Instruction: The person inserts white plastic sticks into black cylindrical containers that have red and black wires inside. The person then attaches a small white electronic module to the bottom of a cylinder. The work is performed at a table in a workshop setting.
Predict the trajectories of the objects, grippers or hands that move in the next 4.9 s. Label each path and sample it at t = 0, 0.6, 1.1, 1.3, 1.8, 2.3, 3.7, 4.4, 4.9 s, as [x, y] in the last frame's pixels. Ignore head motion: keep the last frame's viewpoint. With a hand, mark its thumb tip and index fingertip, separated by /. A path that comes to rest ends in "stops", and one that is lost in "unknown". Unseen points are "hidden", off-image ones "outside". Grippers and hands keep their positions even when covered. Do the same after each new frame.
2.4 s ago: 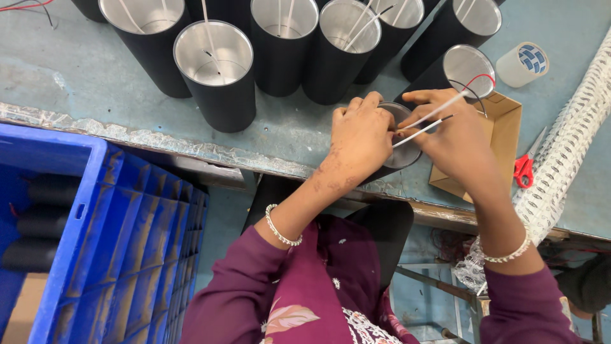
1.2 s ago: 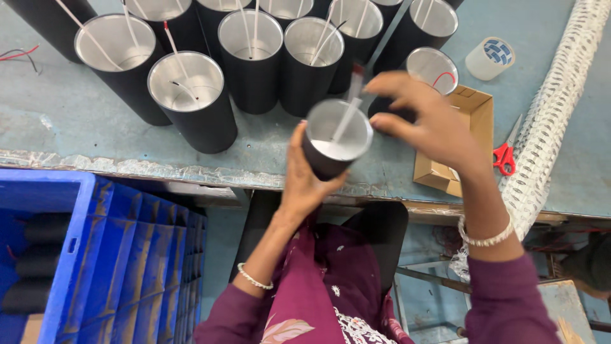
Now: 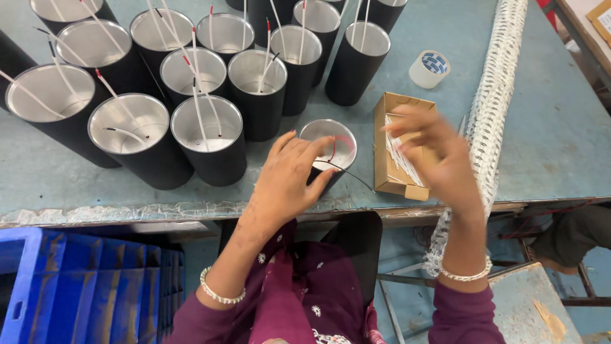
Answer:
white plastic sleeve stick: hidden hidden [408, 146] [408, 136] [413, 122] [439, 96] [430, 76] [416, 94] [395, 107]
white plastic sleeve stick: hidden hidden [420, 138] [418, 138] [426, 132] [456, 49] [437, 36] [391, 70] [385, 91]
left hand: [333, 171]/[333, 143] [338, 150]/[346, 141] [346, 132]/[343, 131] [346, 132]/[343, 131] [345, 131]/[342, 131] [346, 128]/[345, 123] [347, 130]/[348, 125] [344, 134]/[344, 128] [346, 136]/[344, 128]
right hand: [405, 151]/[403, 121] [408, 154]/[415, 156] [423, 148]/[416, 152] [424, 151]/[415, 147] [434, 137]/[429, 140] [430, 105]/[428, 101] [408, 90]/[401, 89] [399, 102]/[393, 98] [386, 114]/[380, 113]

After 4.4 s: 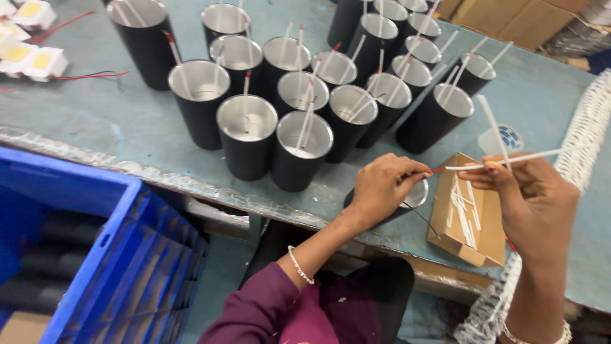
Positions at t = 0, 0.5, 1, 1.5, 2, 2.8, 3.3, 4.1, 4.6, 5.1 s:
black cylindrical housing: [393, 196] [392, 196] [396, 193] [392, 199] [389, 188] [391, 191] [390, 190] [386, 184] [384, 190] [382, 192]
white plastic sleeve stick: [516, 159] [469, 171] [479, 161] [420, 166] [396, 169] stops
white plastic sleeve stick: [495, 132] [472, 149] [468, 138] [399, 159] [479, 112] [519, 160] [510, 166] [435, 161] [429, 156] [432, 168]
left hand: [425, 176]/[426, 170] [425, 178]/[424, 171] [411, 189]/[410, 182] [412, 176]/[406, 169] [391, 208]/[394, 174] [404, 172]/[405, 166] [404, 175]/[405, 168] [394, 201]/[388, 169] [372, 202]/[376, 167] [345, 187]/[346, 174]
right hand: [495, 162]/[488, 157] [468, 169]/[461, 166] [467, 174]/[462, 171] [424, 183]/[415, 177] [470, 146]/[470, 146] [449, 161]/[452, 151] [441, 165]/[444, 157] [405, 183]/[399, 178] [389, 179]/[384, 175] [385, 181]/[379, 178]

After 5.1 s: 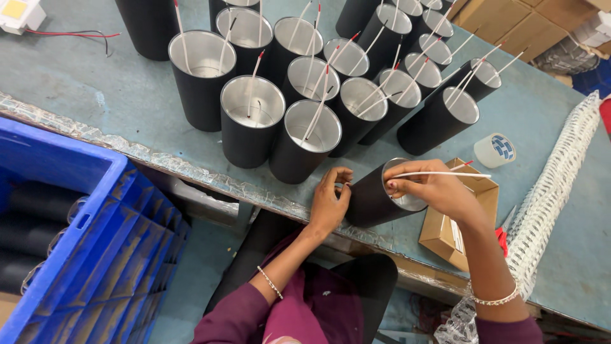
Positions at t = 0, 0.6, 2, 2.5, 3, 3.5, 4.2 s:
white plastic sleeve stick: [441, 174] [434, 164] [457, 160] [437, 164] [422, 177] [409, 190] [409, 190]
left hand: [346, 186]/[349, 172] [345, 187]/[349, 175] [412, 181]/[400, 162] [399, 191]/[398, 172] [413, 170]/[416, 160] [299, 262]/[291, 249] [228, 222]/[220, 218]
right hand: [391, 184]/[384, 180] [398, 184]/[389, 179] [413, 177]/[408, 173] [403, 183]/[399, 180] [389, 180]/[383, 165] [438, 233]/[438, 220] [321, 236]/[329, 225]

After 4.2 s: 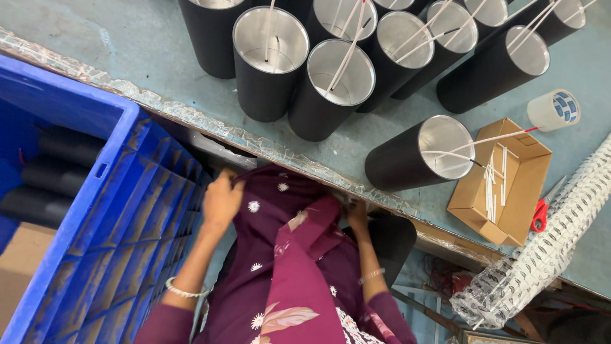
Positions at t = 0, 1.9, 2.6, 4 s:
small white electronic module: hidden hidden outside [478, 256]
right hand: [338, 197]/[347, 187] [328, 157]/[334, 150] [322, 181]/[324, 177] [456, 262]/[497, 240]

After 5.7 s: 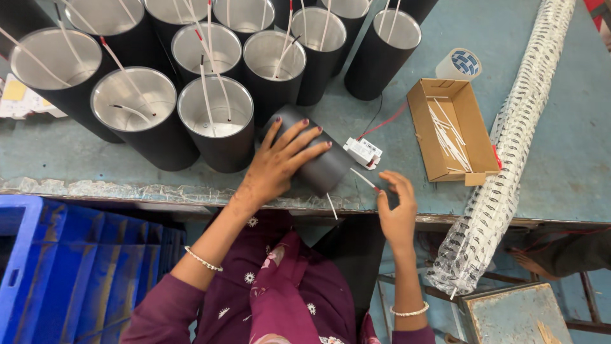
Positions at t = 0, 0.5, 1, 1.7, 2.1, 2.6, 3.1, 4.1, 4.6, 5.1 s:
small white electronic module: [363, 152] [363, 152] [363, 152] [369, 178] [366, 177] [366, 178] [368, 178] [366, 178] stops
left hand: [292, 161]/[329, 142] [359, 216]/[371, 190] [360, 199]/[360, 195] [358, 194]/[354, 189] [356, 196]/[352, 191] [357, 196]/[353, 192] stops
right hand: [378, 191]/[379, 175] [372, 194]/[375, 186] [373, 190]/[373, 186] [373, 185]/[370, 160] [371, 195]/[366, 161] [370, 194]/[364, 161] [371, 195]/[365, 163] [371, 196]/[361, 163] [375, 197]/[365, 164] [370, 205]/[371, 195]

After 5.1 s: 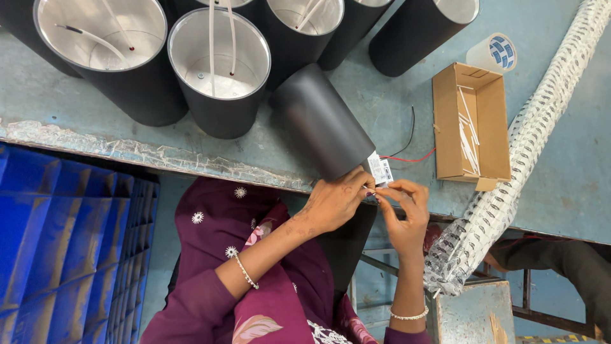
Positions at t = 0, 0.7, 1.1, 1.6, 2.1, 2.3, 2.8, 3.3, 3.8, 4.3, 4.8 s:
left hand: [369, 192]/[369, 186] [366, 193]/[363, 187] [363, 192]/[362, 187] [362, 193]/[361, 185] [353, 196]/[358, 186] [356, 198]/[360, 184] [360, 199]/[360, 181] [365, 196]/[361, 183] [357, 195]/[368, 180] [339, 220]/[359, 201] [338, 217]/[339, 211]
right hand: [377, 200]/[382, 190] [378, 184]/[380, 160] [378, 194]/[383, 160] [375, 194]/[381, 161] [373, 195]/[380, 161] [373, 194]/[381, 161] [373, 195]/[380, 161] [375, 193]/[382, 163] [376, 189]/[384, 162] stops

